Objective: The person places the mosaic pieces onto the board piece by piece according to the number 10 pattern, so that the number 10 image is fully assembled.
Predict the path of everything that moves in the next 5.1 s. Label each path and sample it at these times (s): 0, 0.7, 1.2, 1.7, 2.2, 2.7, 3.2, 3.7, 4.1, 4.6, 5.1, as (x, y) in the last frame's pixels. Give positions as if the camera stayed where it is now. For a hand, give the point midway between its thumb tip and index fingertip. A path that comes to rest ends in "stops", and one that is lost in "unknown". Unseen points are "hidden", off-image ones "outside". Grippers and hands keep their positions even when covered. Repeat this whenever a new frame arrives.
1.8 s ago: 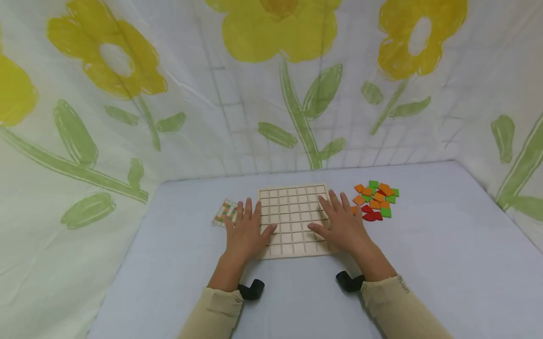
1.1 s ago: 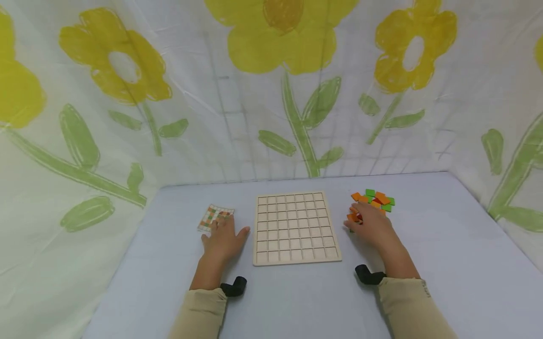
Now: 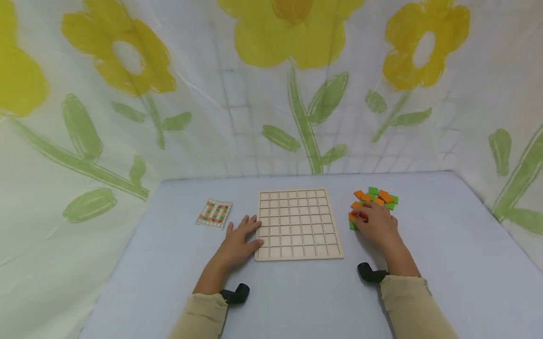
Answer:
red quarter-circle tile: (362, 218) (366, 215) (364, 215) (357, 213) (319, 206) (311, 201) stops
right hand: (349, 216) (358, 213) (361, 215) (351, 214) (316, 203) (306, 198) (307, 201) (321, 197) (351, 204) stops

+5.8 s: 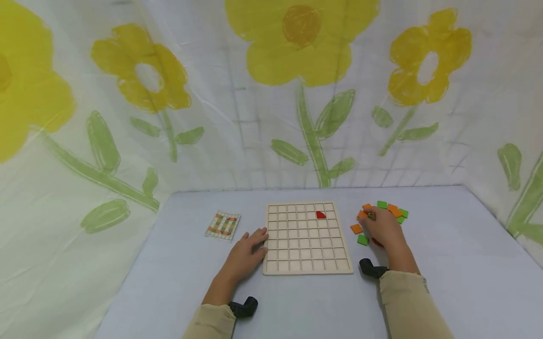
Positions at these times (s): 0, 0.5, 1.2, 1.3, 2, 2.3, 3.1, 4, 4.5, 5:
orange square tile: (362, 216) (319, 213) (311, 215) stops
green square tile: (362, 240) (362, 240) (362, 240) (362, 240) (362, 240) (362, 240) (362, 237) (344, 221) (322, 222) (322, 222)
right hand: (358, 216) (316, 212) (307, 215) (308, 215) (310, 215) (333, 211) (359, 241) (338, 221) (320, 222) (331, 216)

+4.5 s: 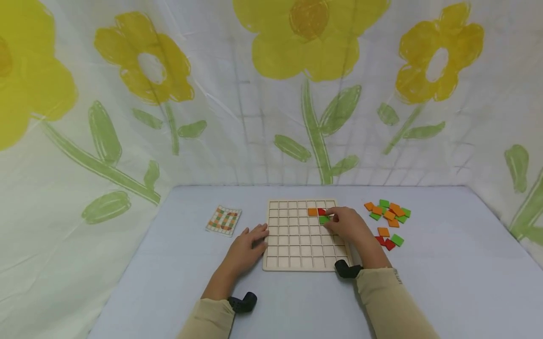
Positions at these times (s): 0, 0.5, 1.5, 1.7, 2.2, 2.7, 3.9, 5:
orange square tile: hidden hidden (345, 215) (332, 220) (325, 229) stops
green square tile: (375, 216) (375, 216) (375, 216) (375, 216) (375, 216) (375, 216) (371, 216) (337, 232)
orange square tile: (378, 210) (378, 210) (378, 210) (378, 210) (378, 210) (378, 210) (364, 212) (359, 213)
right hand: (321, 220) (333, 214) (341, 216) (330, 222) (324, 231) (325, 229) (364, 215) (333, 235)

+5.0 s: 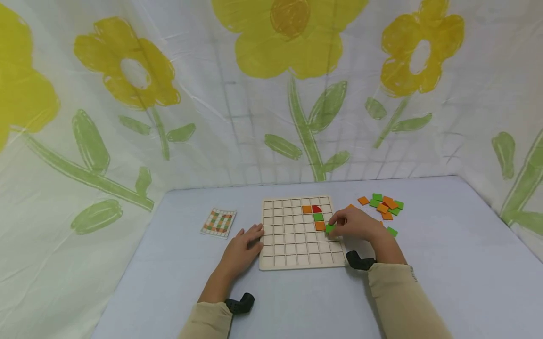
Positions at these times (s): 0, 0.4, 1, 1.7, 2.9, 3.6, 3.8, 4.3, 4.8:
red quarter-circle tile: (372, 233) (372, 233) (372, 233) (373, 233) (336, 232) (323, 245) stops
orange square tile: (350, 207) (350, 207) (350, 207) (350, 207) (350, 207) (350, 207) (350, 207) (350, 207) (348, 218)
right hand: (327, 232) (320, 237) (351, 210) (370, 231) (332, 234) (321, 246) (321, 243) (348, 211) (346, 219)

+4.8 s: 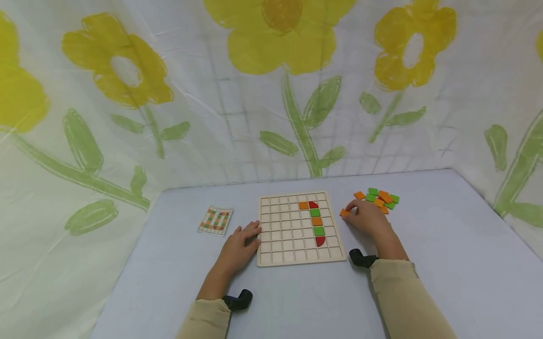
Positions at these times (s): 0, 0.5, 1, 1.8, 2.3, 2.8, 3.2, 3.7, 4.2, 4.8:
orange square tile: (344, 214) (341, 213) (314, 235) (311, 243) stops
green square tile: (385, 225) (385, 225) (385, 225) (385, 225) (385, 225) (385, 225) (385, 224) (370, 217) stops
orange square tile: (374, 220) (374, 220) (374, 220) (374, 220) (374, 220) (374, 220) (374, 220) (362, 216) stops
right hand: (342, 215) (337, 214) (311, 236) (311, 243) (315, 240) (358, 219) (378, 224) (361, 219) (366, 226) (371, 232)

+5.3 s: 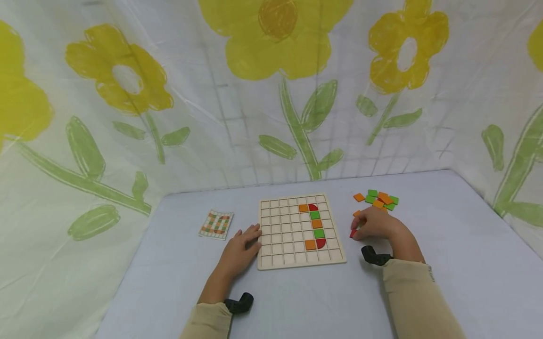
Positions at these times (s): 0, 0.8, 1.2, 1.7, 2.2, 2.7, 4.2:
red quarter-circle tile: (354, 234) (308, 235) (297, 246) stops
green square tile: (368, 222) (368, 222) (368, 222) (368, 222) (368, 222) hidden (343, 221)
right hand: (351, 235) (308, 236) (296, 245) (295, 247) (300, 245) (348, 219) (339, 222)

